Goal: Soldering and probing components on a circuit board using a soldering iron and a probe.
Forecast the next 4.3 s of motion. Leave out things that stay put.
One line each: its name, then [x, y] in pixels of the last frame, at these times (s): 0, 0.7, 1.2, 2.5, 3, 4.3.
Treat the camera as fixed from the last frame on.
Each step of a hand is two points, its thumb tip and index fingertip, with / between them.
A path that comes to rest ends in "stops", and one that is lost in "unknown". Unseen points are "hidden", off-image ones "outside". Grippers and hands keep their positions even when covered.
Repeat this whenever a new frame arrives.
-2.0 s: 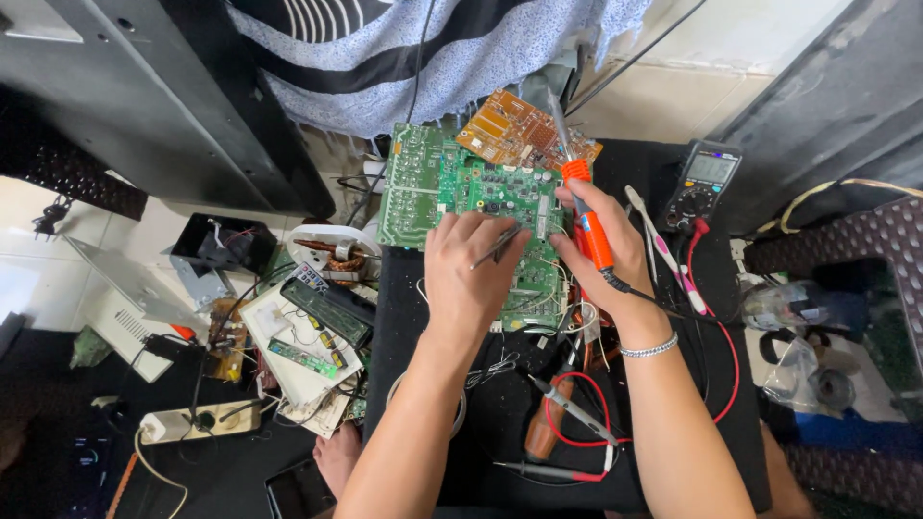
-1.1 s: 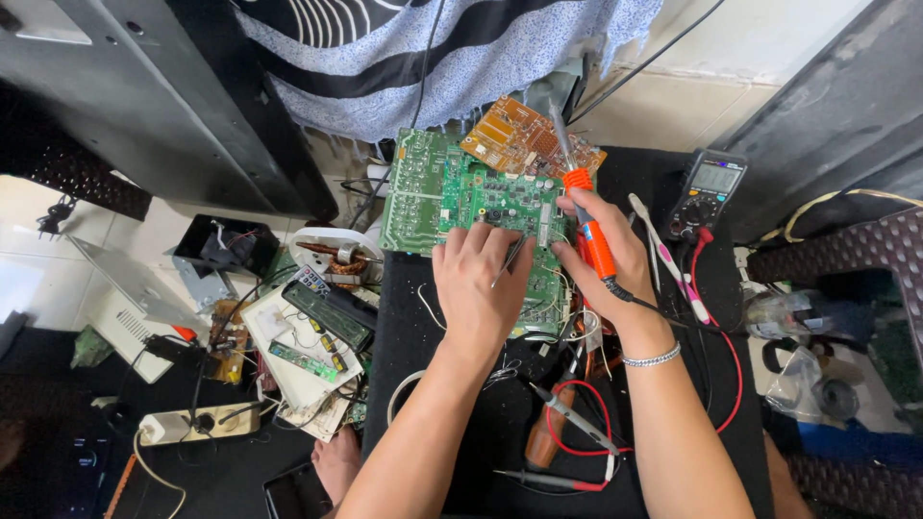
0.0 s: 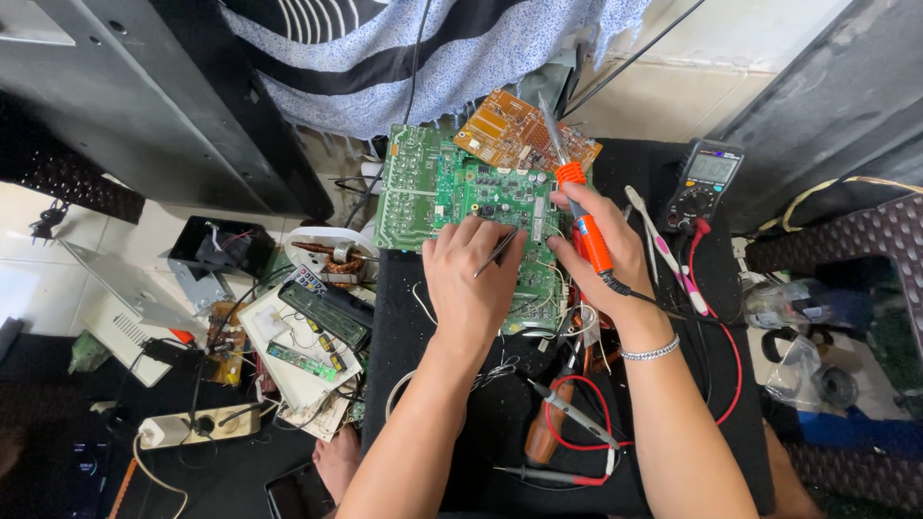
orange-handled soldering iron: [575, 189] [575, 187] [576, 187] [605, 195] [698, 224] [655, 234]
right hand: [551, 238]/[566, 184] [551, 237]/[566, 183] [553, 237]/[567, 183] [586, 222]/[595, 197] [721, 219]/[709, 222] [665, 222]/[664, 230]

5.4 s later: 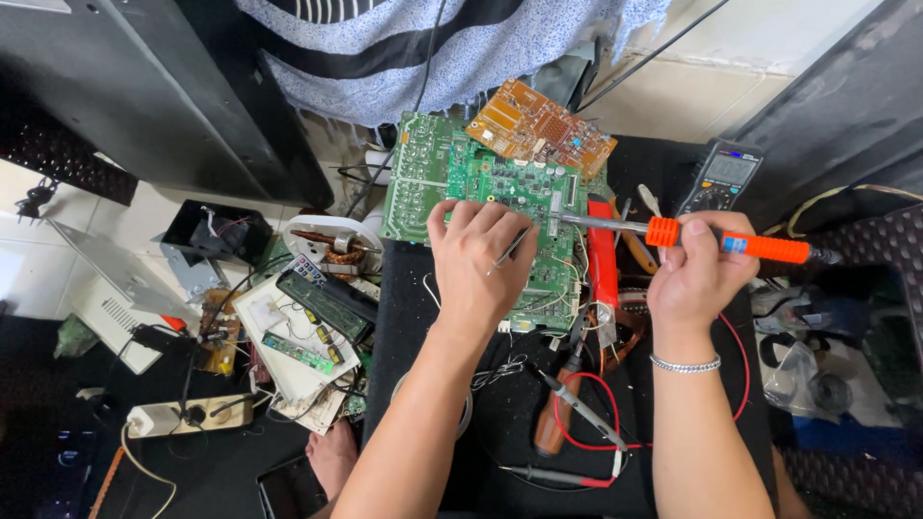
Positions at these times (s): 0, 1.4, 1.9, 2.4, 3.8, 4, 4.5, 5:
orange-handled soldering iron: [681, 235] [666, 236] [671, 237] [668, 238] [659, 240] [659, 239] [675, 245] [668, 244]
thin metal probe tool: [506, 252] [504, 251] [501, 246] [496, 243] [493, 239] [495, 239] [499, 240] [502, 238]
left hand: [528, 224]/[526, 232] [526, 224]/[527, 230] [533, 223]/[524, 224] [528, 220]/[520, 217] stops
right hand: [690, 218]/[687, 222] [671, 222]/[673, 223] [679, 222]/[677, 222] [674, 224]/[673, 224] [661, 226]/[662, 227] [663, 225]/[664, 228] [683, 227]/[685, 230] [673, 229]/[673, 231]

